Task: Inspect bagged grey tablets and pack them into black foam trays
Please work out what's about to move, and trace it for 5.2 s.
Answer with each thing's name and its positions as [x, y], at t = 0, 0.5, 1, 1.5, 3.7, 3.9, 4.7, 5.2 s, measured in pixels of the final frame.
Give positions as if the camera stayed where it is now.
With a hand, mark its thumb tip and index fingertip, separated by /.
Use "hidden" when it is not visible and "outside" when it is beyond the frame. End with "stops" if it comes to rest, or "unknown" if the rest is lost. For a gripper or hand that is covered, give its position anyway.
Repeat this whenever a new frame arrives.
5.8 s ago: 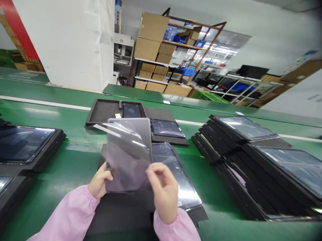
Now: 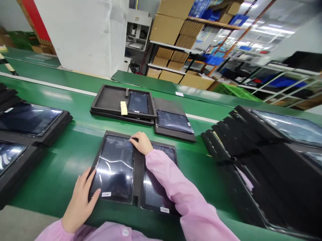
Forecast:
bagged grey tablet: [115, 167] [115, 167] [115, 167] [115, 167] hidden [115, 168] [120, 171] [147, 156]
bagged grey tablet: [158, 181] [158, 181] [158, 181] [158, 181] [160, 178] [159, 178] [122, 175] [144, 163]
left hand: [98, 187]/[96, 170] [95, 186]/[90, 170] [95, 185]/[90, 167] [132, 193]/[135, 177] unknown

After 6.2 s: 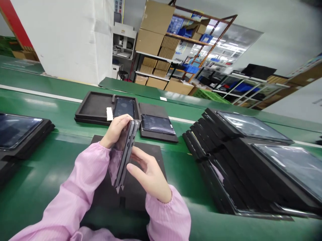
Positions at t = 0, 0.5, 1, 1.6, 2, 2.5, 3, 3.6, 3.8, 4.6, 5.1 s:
bagged grey tablet: [121, 153] [119, 149] [122, 149] [122, 151] [124, 154] [127, 153] [135, 146] [131, 143] [132, 156] [119, 141] [123, 147]
bagged grey tablet: [127, 155] [125, 150] [128, 149] [129, 152] [131, 154] [134, 155] [142, 146] [139, 142] [149, 159] [125, 139] [130, 147]
left hand: [132, 116]/[132, 126] [117, 106]/[125, 120] [122, 108]/[128, 121] [124, 109]/[129, 124] [126, 111]/[130, 127] [128, 112]/[131, 127] [128, 111]/[131, 122] [121, 115]/[123, 117] [117, 127]/[118, 129] [109, 101]/[114, 114] [118, 103]/[124, 113]
right hand: [126, 165]/[120, 147] [128, 156]/[121, 138] [131, 155]/[124, 138] [132, 159]/[127, 142] [129, 164]/[130, 138] [134, 159]/[132, 137] [142, 149]/[134, 134] [135, 149]/[135, 133] [135, 164]/[141, 146] [126, 185]/[129, 167] [131, 185]/[133, 179]

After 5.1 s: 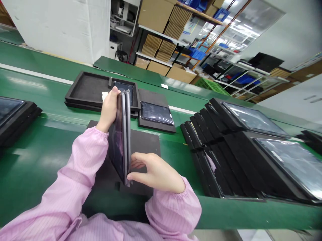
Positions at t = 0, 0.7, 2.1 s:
left hand: [114, 85]/[121, 99] [122, 86]/[128, 102] [114, 86]/[123, 98]
right hand: [127, 177]/[130, 170] [128, 172]/[125, 174] [122, 188]/[121, 171]

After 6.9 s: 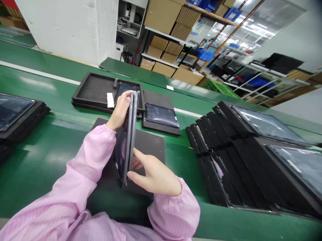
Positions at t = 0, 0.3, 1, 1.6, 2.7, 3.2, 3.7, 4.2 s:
bagged grey tablet: [125, 139] [128, 140] [137, 155] [139, 159] [126, 146] [125, 149] [124, 153] [107, 155]
bagged grey tablet: [132, 139] [136, 140] [154, 157] [162, 162] [126, 144] [121, 143] [124, 148] [132, 152]
left hand: [128, 96]/[135, 93] [133, 102]/[137, 94] [153, 137]/[157, 110] [156, 141]/[157, 116] [118, 161]/[119, 148] [117, 165]/[119, 154] [116, 166]/[118, 156] [115, 163]/[116, 154]
right hand: [129, 174]/[122, 146] [133, 173]/[124, 159] [146, 135]/[146, 115] [149, 134]/[144, 123] [146, 139]/[144, 138] [116, 161]/[110, 163] [141, 162]/[140, 163] [150, 167]/[147, 163]

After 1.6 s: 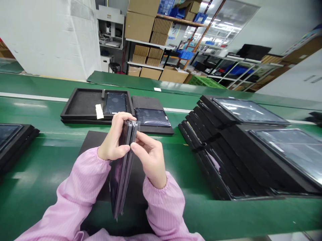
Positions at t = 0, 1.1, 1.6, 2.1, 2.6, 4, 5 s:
bagged grey tablet: [121, 169] [117, 155] [118, 159] [118, 163] [100, 169] [108, 166] [110, 166]
bagged grey tablet: [128, 169] [112, 155] [108, 154] [112, 159] [124, 161] [133, 161] [133, 161]
left hand: [133, 148]/[135, 123] [110, 173]/[112, 159] [111, 177]/[113, 165] [109, 179]/[112, 167] [107, 175]/[110, 166] [89, 198]/[93, 184] [91, 195]/[95, 183]
right hand: [130, 142]/[125, 131] [135, 146]/[134, 145] [108, 174]/[102, 176] [132, 170]/[130, 171] [145, 173]/[143, 170] [128, 169]/[129, 168] [121, 188]/[124, 190]

